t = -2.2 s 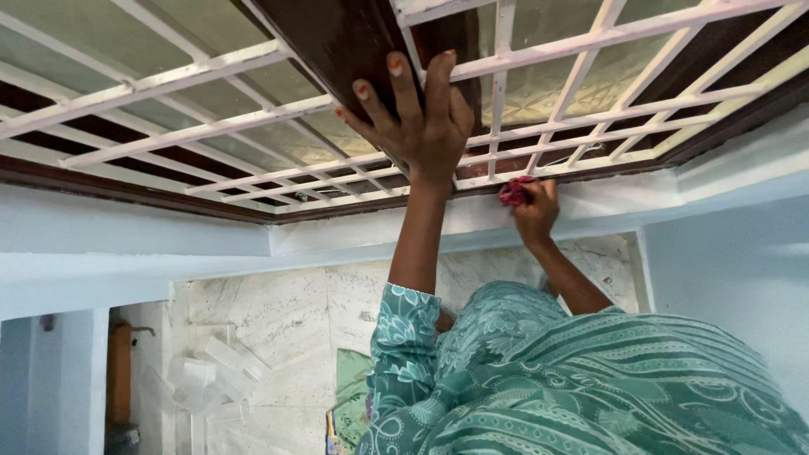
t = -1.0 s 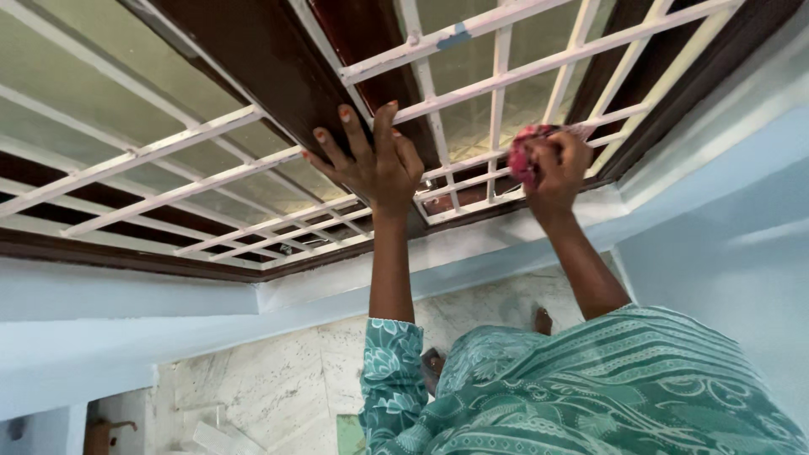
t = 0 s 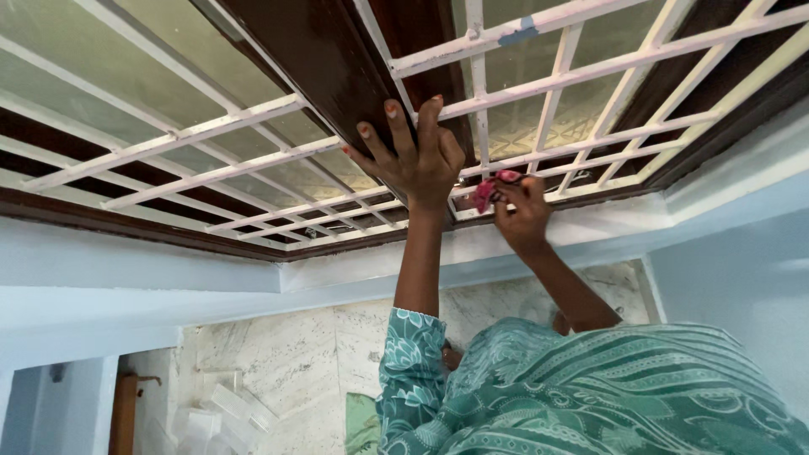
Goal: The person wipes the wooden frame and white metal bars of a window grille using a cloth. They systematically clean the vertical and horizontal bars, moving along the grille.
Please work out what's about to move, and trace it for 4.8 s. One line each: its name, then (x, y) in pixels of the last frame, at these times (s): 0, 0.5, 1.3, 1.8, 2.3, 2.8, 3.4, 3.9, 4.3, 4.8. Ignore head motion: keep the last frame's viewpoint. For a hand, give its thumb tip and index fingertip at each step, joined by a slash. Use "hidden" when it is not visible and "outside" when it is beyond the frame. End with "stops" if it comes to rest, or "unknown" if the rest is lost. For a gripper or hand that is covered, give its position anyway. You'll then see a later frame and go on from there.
pink and dark patterned cloth: (494, 188) (495, 212) (530, 222) (521, 209) (572, 188) (616, 198) (603, 195) (499, 179) (449, 112) outside
left hand: (426, 124)/(436, 97) (431, 122)/(439, 95) (429, 123)/(437, 96) (424, 127)/(434, 99) (424, 128)/(437, 102) (419, 121)/(434, 94) (422, 120)/(431, 95) (416, 122)/(423, 91) (429, 120)/(416, 90) (412, 126)/(425, 91)
right hand: (505, 193)/(503, 181) (505, 209)/(505, 196) (534, 218)/(536, 200) (535, 210)/(535, 197) (575, 184)/(579, 179) (614, 189)/(622, 184) (609, 197)/(617, 185) (511, 186)/(511, 172) (452, 120)/(445, 110) outside

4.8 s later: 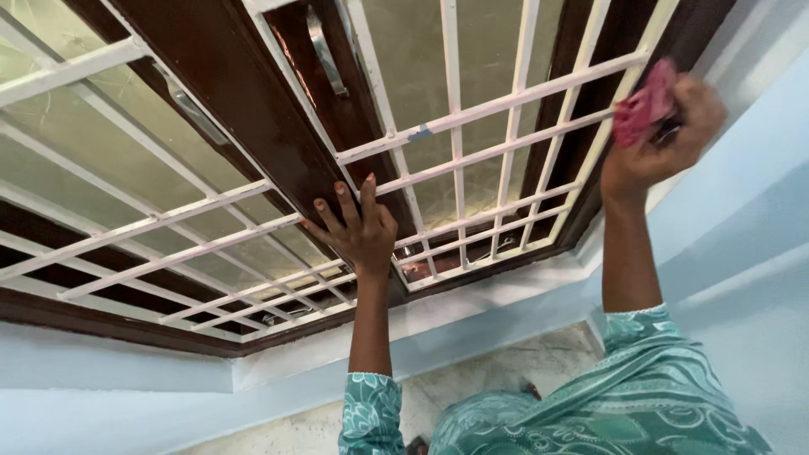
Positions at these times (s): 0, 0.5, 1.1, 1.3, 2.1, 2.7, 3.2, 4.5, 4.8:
pink and dark patterned cloth: (645, 107) (442, 124) (494, 110) (631, 65) (393, 183) (562, 138) (544, 202) (635, 163) (610, 178)
left hand: (364, 204)/(371, 176) (364, 207)/(365, 181) (369, 202)/(373, 180) (373, 206)/(360, 200) (371, 216)/(322, 230) (385, 227)/(332, 233) (387, 247)/(335, 252) (390, 251)/(349, 245) (387, 253)/(346, 250)
right hand: (638, 92)/(656, 86) (451, 118)/(443, 120) (508, 102)/(506, 92) (651, 79)/(652, 55) (394, 187)/(388, 181) (579, 134)/(574, 126) (558, 205)/(556, 202) (639, 184)/(630, 171) (621, 191)/(616, 171)

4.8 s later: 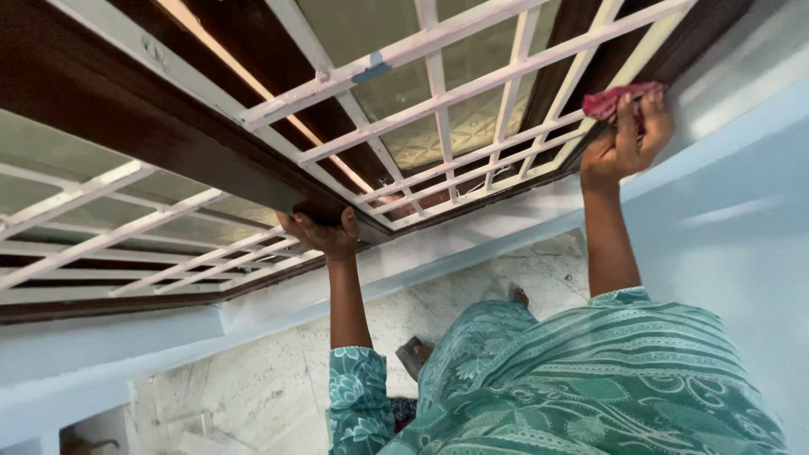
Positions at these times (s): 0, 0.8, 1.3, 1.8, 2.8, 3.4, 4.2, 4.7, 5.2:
pink and dark patterned cloth: (619, 101) (435, 216) (383, 231) (308, 207) (255, 183) outside (260, 113) (613, 8) (301, 170)
left hand: (350, 212)/(296, 218) (354, 207)/(301, 215) (343, 212)/(298, 216) (291, 220)/(257, 206) (342, 200)/(272, 195) (340, 197)/(269, 201) (344, 204)/(272, 206) (341, 205)/(269, 211) (341, 207)/(272, 214)
right hand: (631, 117)/(628, 91) (437, 222)/(442, 221) (382, 229)/(391, 227) (345, 206)/(318, 202) (285, 176)/(256, 173) outside (274, 112)/(260, 106) (653, 23)/outside (316, 181)/(308, 181)

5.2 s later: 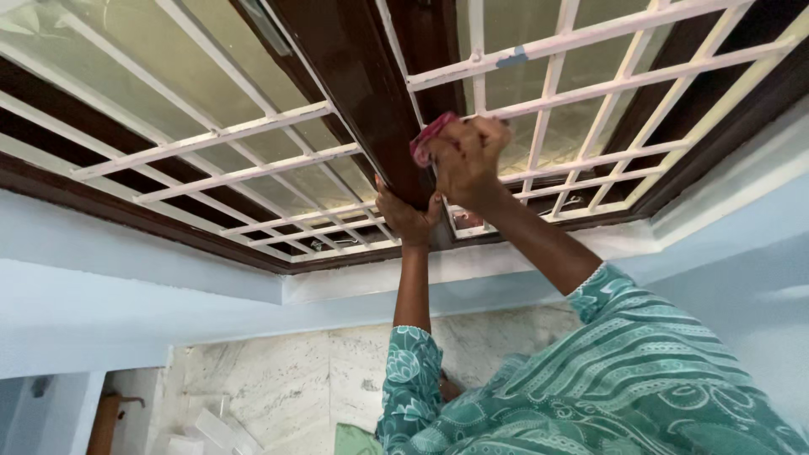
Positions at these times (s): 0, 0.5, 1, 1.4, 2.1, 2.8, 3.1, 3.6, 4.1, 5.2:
pink and dark patterned cloth: (432, 138) (574, 168) (616, 189) (464, 218) (518, 209) (555, 211) (557, 223) (589, 195) (595, 221) (579, 229)
right hand: (440, 151)/(435, 148) (581, 173)/(580, 166) (626, 193)/(623, 184) (478, 220)/(472, 214) (524, 200)/(531, 197) (567, 205)/(576, 201) (562, 213)/(568, 212) (610, 190)/(619, 180) (609, 215)/(619, 213) (582, 224)/(594, 224)

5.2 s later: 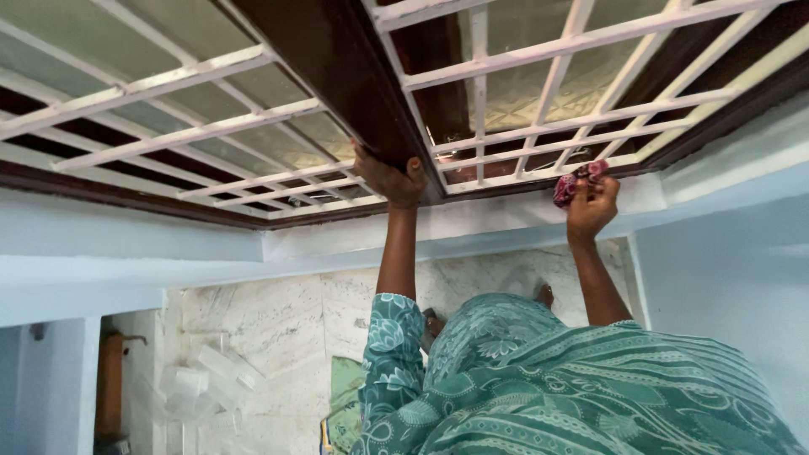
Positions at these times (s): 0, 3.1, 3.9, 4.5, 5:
pink and dark patterned cloth: (576, 183) outside outside outside (442, 55)
right hand: (580, 178)/(593, 177) outside outside outside (461, 68)/(450, 59)

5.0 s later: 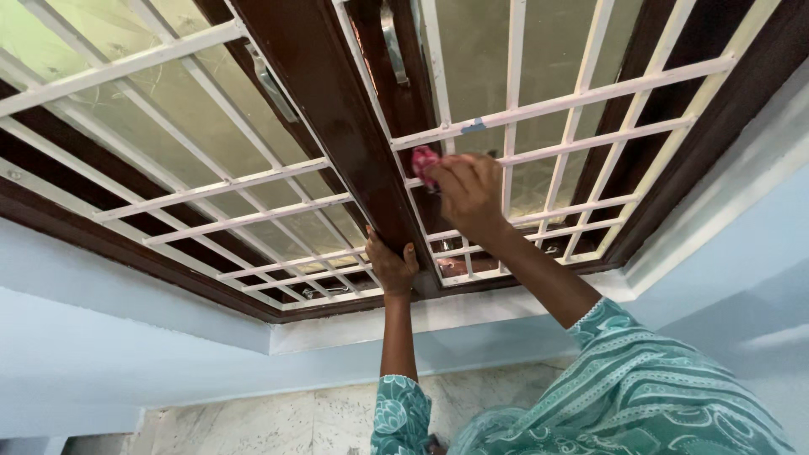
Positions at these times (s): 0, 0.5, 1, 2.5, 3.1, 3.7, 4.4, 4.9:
pink and dark patterned cloth: (427, 167) (683, 115) (663, 194) (619, 227) (577, 284) (587, 278) (565, 254) (535, 266)
right hand: (440, 175)/(432, 169) (716, 133)/(701, 119) (658, 213)/(664, 192) (617, 240)/(624, 225) (581, 277)/(588, 261) (608, 272)/(598, 261) (578, 251)/(585, 250) (546, 257)/(555, 243)

